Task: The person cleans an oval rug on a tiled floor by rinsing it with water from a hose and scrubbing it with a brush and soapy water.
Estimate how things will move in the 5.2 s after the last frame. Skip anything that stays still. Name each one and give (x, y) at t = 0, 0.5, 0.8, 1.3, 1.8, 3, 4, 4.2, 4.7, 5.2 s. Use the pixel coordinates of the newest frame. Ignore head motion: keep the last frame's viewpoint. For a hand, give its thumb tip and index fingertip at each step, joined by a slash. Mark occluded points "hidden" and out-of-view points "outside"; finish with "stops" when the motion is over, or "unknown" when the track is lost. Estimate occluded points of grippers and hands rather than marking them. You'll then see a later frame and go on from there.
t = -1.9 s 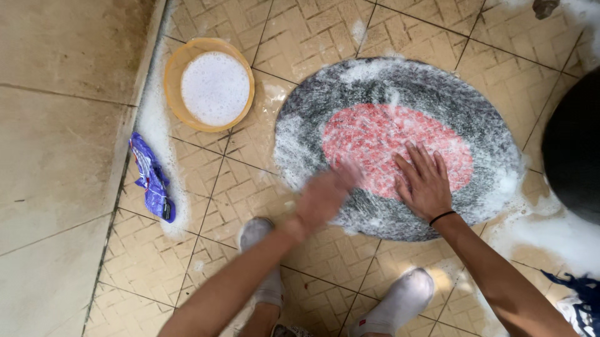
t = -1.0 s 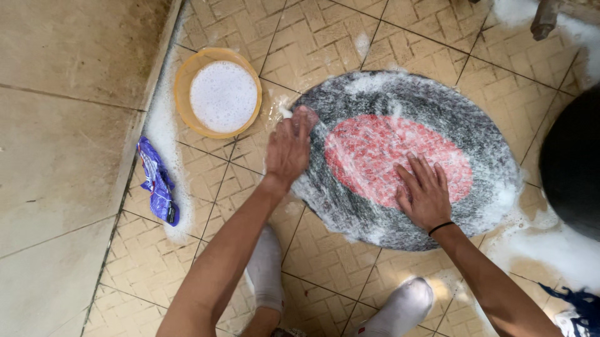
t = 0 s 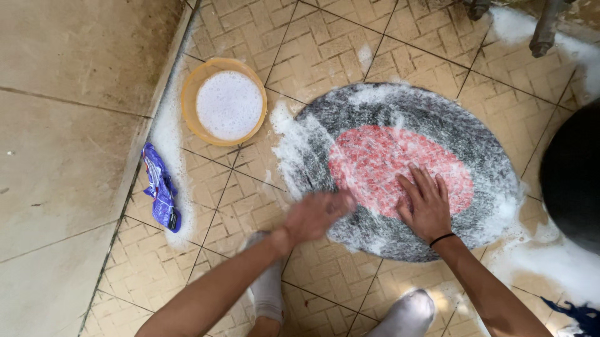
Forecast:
small pink scrub brush: (339, 203) (361, 210) (313, 115) (351, 132) (377, 174) (418, 169) (402, 94) (465, 164) (438, 93) (468, 118)
left hand: (326, 213)/(350, 205) (361, 213)/(359, 202) (316, 128)/(316, 108) (341, 138)/(348, 123) (377, 182)/(383, 180) (412, 173)/(421, 168) (399, 103)/(402, 93) (471, 169)/(460, 167) (436, 113)/(439, 98) (466, 132)/(469, 125)
right hand: (403, 201)/(400, 176) (396, 190)/(399, 164) (395, 190)/(395, 163) (394, 190)/(395, 162) (392, 193)/(395, 165) (441, 169)/(453, 144) (453, 170)/(471, 144) (490, 167)/(505, 146) (496, 176)/(512, 153) (503, 174)/(511, 160)

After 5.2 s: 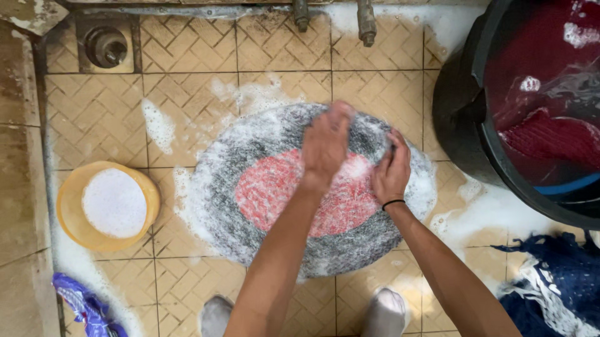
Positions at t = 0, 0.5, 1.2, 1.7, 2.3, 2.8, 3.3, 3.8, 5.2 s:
small pink scrub brush: (339, 115) (333, 164) (288, 164) (292, 182) (273, 201) (275, 217) (225, 183) (294, 242) (256, 206)
left hand: (343, 129)/(344, 119) (332, 169)/(338, 157) (287, 163)/(291, 168) (287, 190)/(306, 172) (279, 196)/(275, 180) (270, 225)/(287, 203) (225, 201)/(229, 179) (296, 259)/(299, 237) (263, 221)/(263, 208)
right hand: (390, 151)/(389, 137) (372, 153)/(370, 133) (372, 154)/(369, 133) (328, 187)/(322, 163) (327, 189)/(320, 165) (327, 187)/(321, 162) (320, 195)/(313, 168) (318, 199)/(309, 174) (318, 202)/(307, 178)

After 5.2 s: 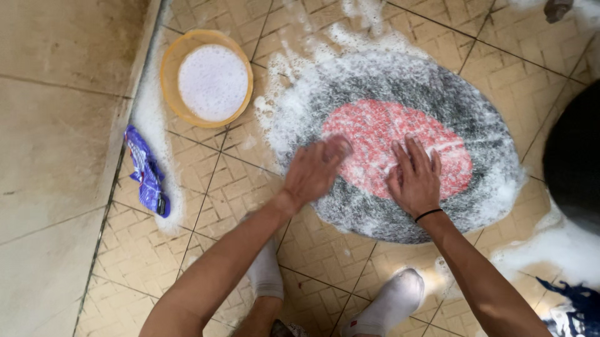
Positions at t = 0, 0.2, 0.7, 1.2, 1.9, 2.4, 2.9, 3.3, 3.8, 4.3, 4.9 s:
small pink scrub brush: (336, 149) (311, 106) (344, 174) (352, 184) (359, 190) (331, 133) (309, 116) (329, 168) (318, 130) (374, 204) (450, 196)
left hand: (338, 166)/(341, 154) (316, 123)/(312, 106) (350, 177)/(347, 180) (350, 179)/(354, 185) (351, 187)/(363, 189) (335, 139)/(337, 136) (309, 124)/(307, 121) (328, 176)/(325, 173) (324, 140)/(318, 125) (370, 218)/(379, 191) (384, 174)/(401, 157)
right hand: (395, 170)/(396, 143) (396, 174)/(397, 146) (392, 178)/(397, 150) (392, 179)/(396, 151) (390, 182)/(395, 154) (394, 183)/(399, 156) (398, 189)/(401, 162) (398, 190)/(400, 163) (399, 189)/(402, 164) (373, 222)/(386, 191) (453, 213)/(473, 202)

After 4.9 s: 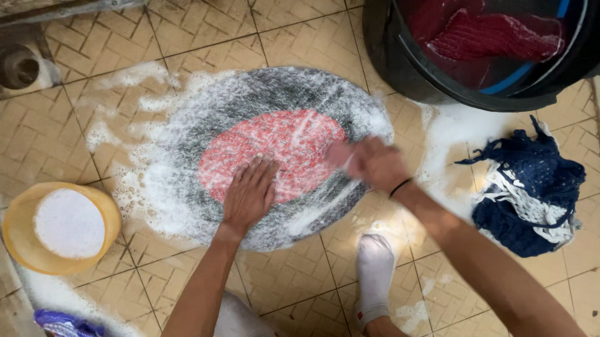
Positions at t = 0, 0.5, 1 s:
small pink scrub brush: (342, 155) (298, 218) (333, 172)
right hand: (353, 167)/(360, 147) (310, 217)/(291, 205) (333, 181)/(326, 167)

